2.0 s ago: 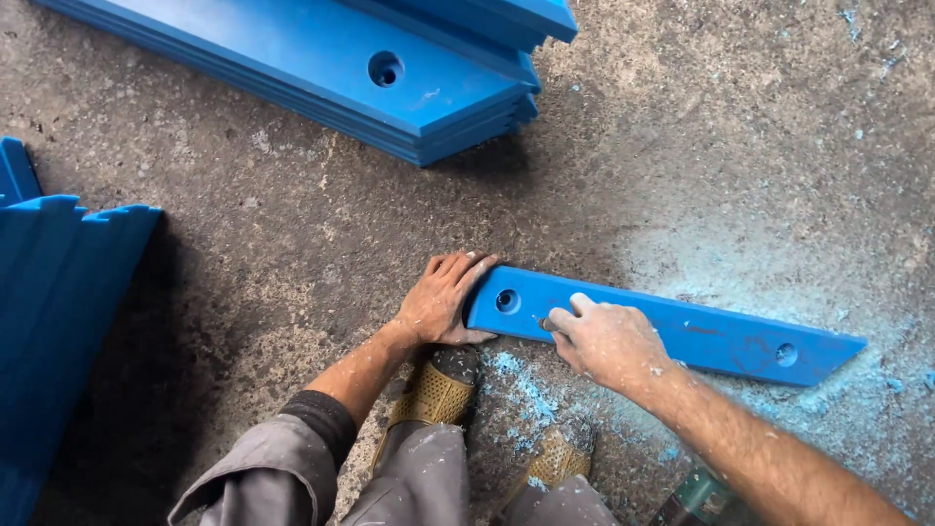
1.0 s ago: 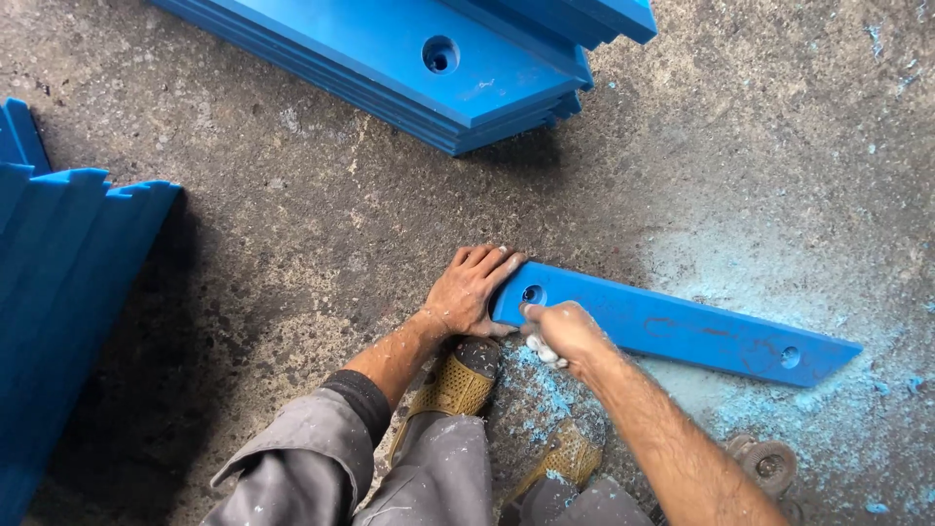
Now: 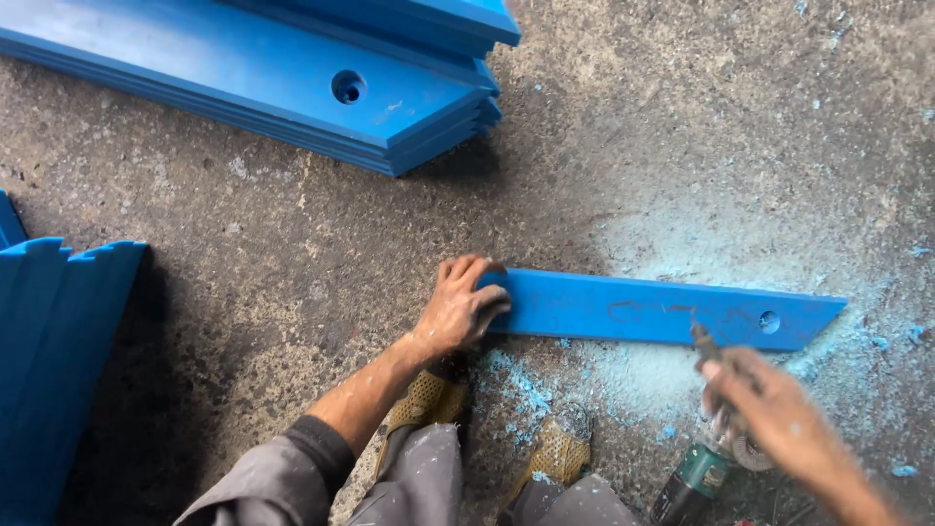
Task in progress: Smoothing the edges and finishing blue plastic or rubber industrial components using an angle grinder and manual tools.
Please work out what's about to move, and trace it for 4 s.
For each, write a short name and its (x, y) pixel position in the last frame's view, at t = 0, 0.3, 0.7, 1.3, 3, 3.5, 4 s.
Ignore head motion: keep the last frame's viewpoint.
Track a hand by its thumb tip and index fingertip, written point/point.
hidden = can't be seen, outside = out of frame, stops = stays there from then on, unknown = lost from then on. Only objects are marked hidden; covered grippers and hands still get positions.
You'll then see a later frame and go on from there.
blue plastic plank with two holes and an angled end: (647, 311) (673, 317) (635, 304) (477, 291) (612, 293) stops
small deburring knife: (709, 351) (621, 450) (582, 450) (582, 450) hidden hidden hidden
red and gray corded trim router: hidden outside outside outside (918, 432) (915, 427) (920, 418)
left hand: (504, 310)/(504, 296) (545, 350)/(560, 298) (500, 337)/(536, 257) (352, 277)/(374, 220) (747, 504)/(771, 456) (740, 505)/(774, 446) (732, 499)/(773, 453)
right hand: (707, 367)/(709, 379) (614, 458)/(616, 464) (595, 472)/(614, 467) outside unknown

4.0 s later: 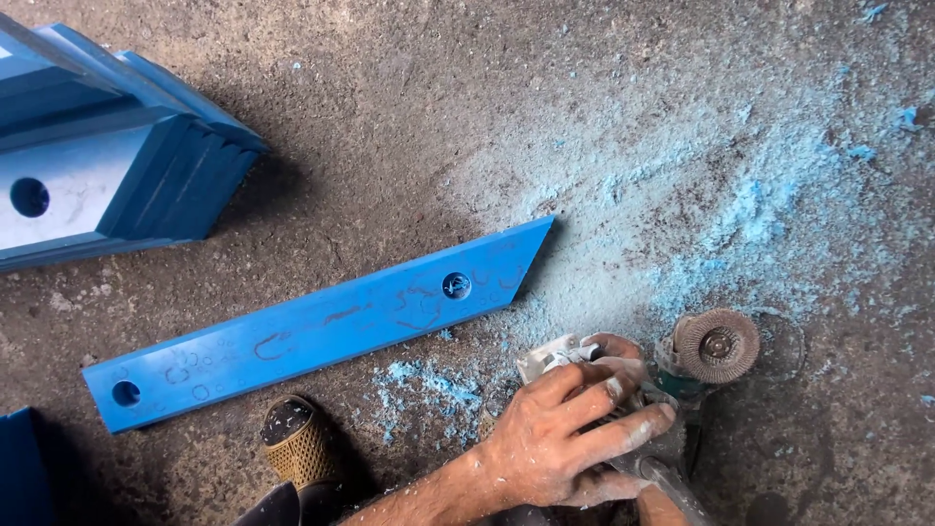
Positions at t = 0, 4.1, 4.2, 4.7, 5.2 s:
blue plastic plank with two holes and an angled end: (318, 329) (359, 356) stops
red and gray corded trim router: (628, 424) hidden hidden hidden (590, 357)
left hand: (638, 489)/(659, 420) (523, 372)/(491, 319) (524, 372)/(493, 317) (528, 368)/(495, 319) (530, 364)/(496, 320)

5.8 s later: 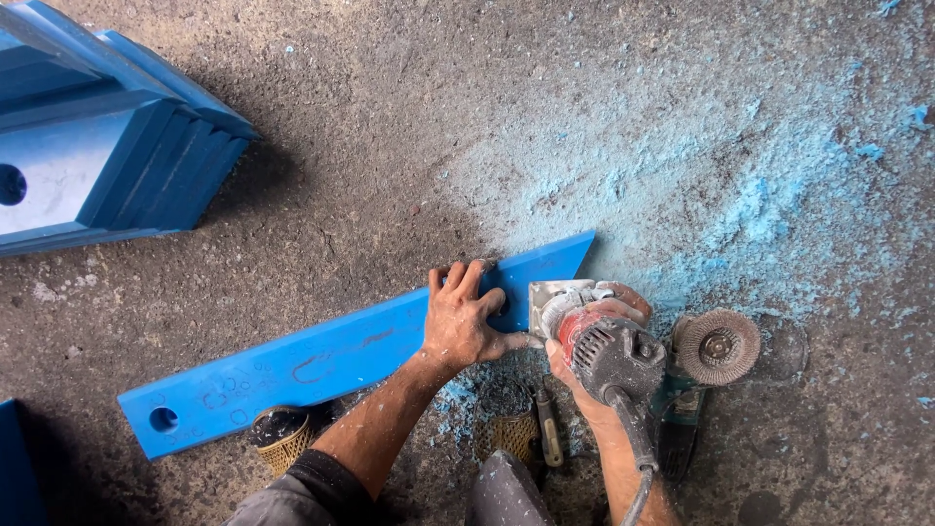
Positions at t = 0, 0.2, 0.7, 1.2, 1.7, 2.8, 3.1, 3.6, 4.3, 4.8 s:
red and gray corded trim router: (596, 340) (598, 340) (598, 333) (600, 330) (603, 321) (596, 340) (603, 327) (604, 316) (611, 314) (613, 311)
left hand: (528, 350)/(494, 308) (526, 348)/(495, 308) (530, 345)/(492, 306) (529, 343)/(494, 306) (533, 338)/(492, 301) (518, 343)/(493, 253) (523, 343)/(487, 257) (536, 334)/(485, 263) stops
right hand: (577, 486)/(613, 463) (560, 394)/(600, 365) (544, 335)/(589, 298) (539, 338)/(588, 299) (536, 341)/(580, 305) (539, 344)/(583, 308) (544, 332)/(588, 297) (555, 329)/(596, 291) (561, 330)/(593, 296) (558, 322)/(617, 273)

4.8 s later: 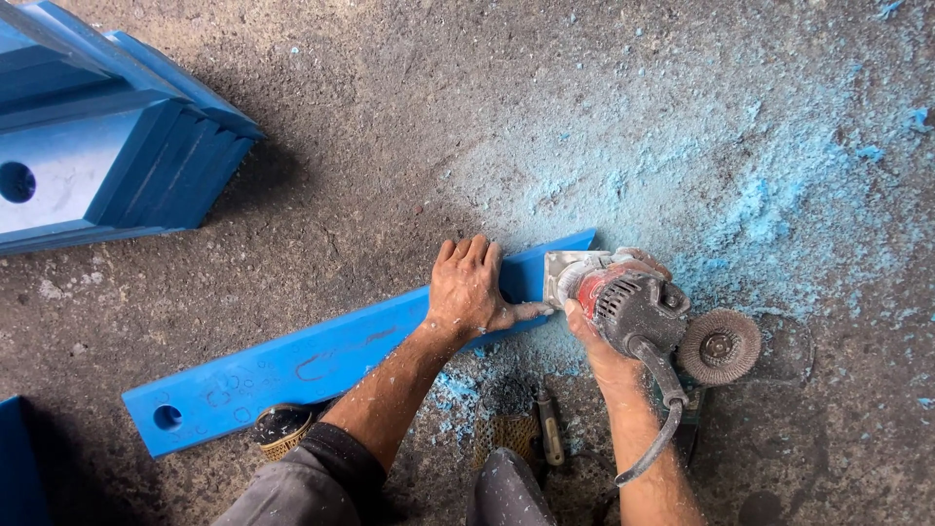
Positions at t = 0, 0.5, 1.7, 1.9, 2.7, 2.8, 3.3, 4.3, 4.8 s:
red and gray corded trim router: (617, 300) (621, 293) (626, 277) (628, 275) (632, 262) (632, 259) (631, 258) hidden hidden
left hand: (543, 321)/(489, 263) (548, 317)/(492, 263) (550, 300)/(499, 253) (550, 297)/(501, 252) (551, 288)/(500, 256) (553, 286)/(501, 258) (546, 285)/(491, 265) (534, 209)/(514, 177) (540, 210)/(500, 199)
right hand: (562, 310)/(620, 263) (569, 307)/(631, 261) (577, 293)/(617, 256) (577, 290)/(626, 244) (581, 278)/(624, 235) (582, 276)/(621, 236) (584, 271)/(624, 228) unknown

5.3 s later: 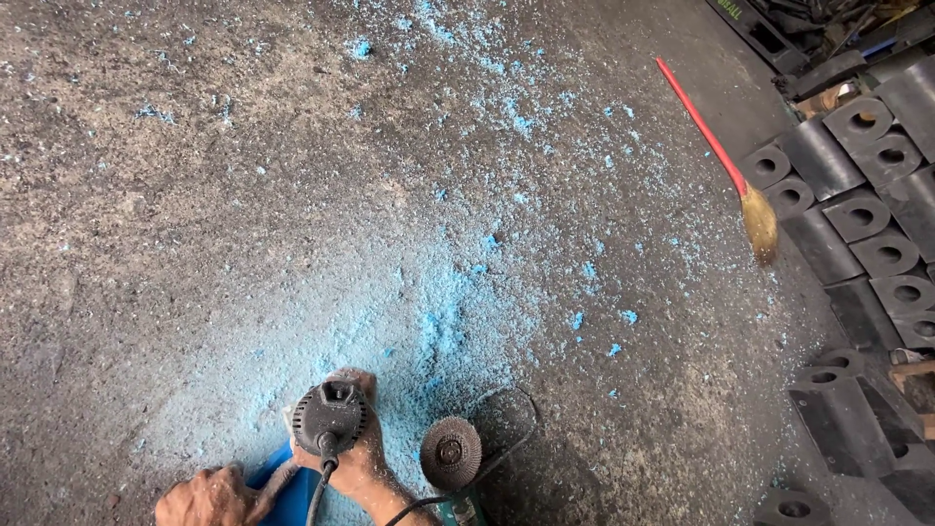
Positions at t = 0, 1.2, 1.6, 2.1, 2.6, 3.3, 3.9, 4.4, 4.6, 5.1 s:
red and gray corded trim router: hidden (317, 449) outside outside (307, 468) (315, 422) outside outside outside outside
left hand: (272, 483)/(232, 479) outside outside outside outside outside outside/(415, 519) outside outside outside

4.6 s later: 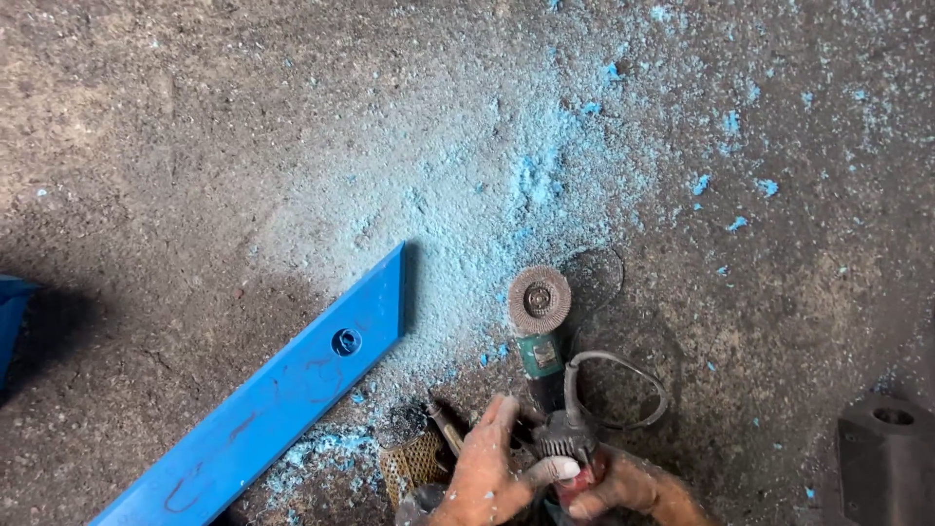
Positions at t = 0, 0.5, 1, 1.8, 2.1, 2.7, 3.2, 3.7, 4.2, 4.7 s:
small deburring knife: (447, 430) (447, 430) (447, 430) (446, 423) (434, 307) (420, 276) (419, 278) (419, 273) (420, 257) (427, 261)
red and gray corded trim router: (570, 468) (681, 435) (683, 404) (651, 414) stops
left hand: (567, 470)/(533, 418) (379, 365)/(361, 354) (352, 386)/(303, 342) (356, 399)/(290, 335) stops
right hand: (583, 506)/(556, 469) (667, 451)/(664, 424) (676, 418)/(691, 391) (446, 429)/(461, 413) (434, 312)/(438, 304) (415, 279)/(424, 261) (415, 283)/(422, 266) (415, 275)/(421, 259) (418, 263)/(424, 248) (419, 264)/(427, 251)

